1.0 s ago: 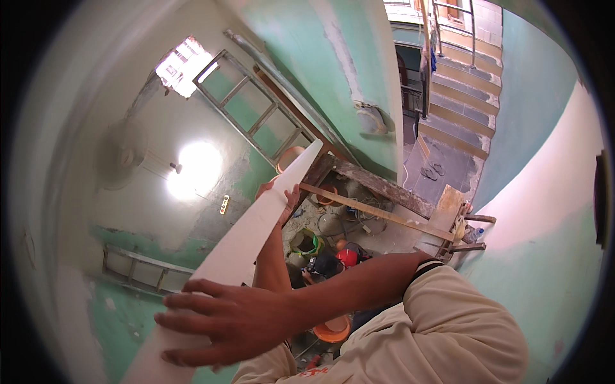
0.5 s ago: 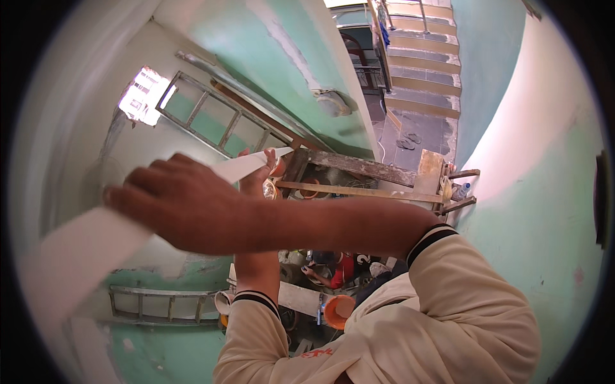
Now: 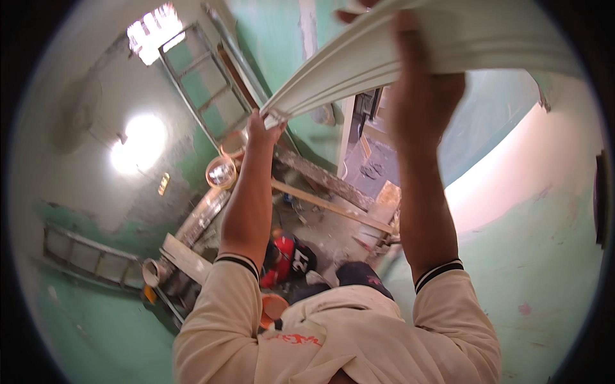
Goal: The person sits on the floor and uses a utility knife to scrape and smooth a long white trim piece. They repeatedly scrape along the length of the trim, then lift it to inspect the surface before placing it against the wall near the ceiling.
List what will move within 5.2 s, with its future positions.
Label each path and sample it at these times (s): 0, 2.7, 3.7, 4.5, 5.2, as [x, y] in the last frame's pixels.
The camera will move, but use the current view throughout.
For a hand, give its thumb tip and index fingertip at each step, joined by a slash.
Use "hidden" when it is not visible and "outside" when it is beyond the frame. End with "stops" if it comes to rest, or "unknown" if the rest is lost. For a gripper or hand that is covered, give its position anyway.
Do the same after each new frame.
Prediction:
long white trim piece: [360, 60] [344, 6] outside outside hidden
left hand: [255, 110]/[270, 108] [263, 42]/[250, 48] outside outside outside
right hand: [398, 14]/outside outside unknown

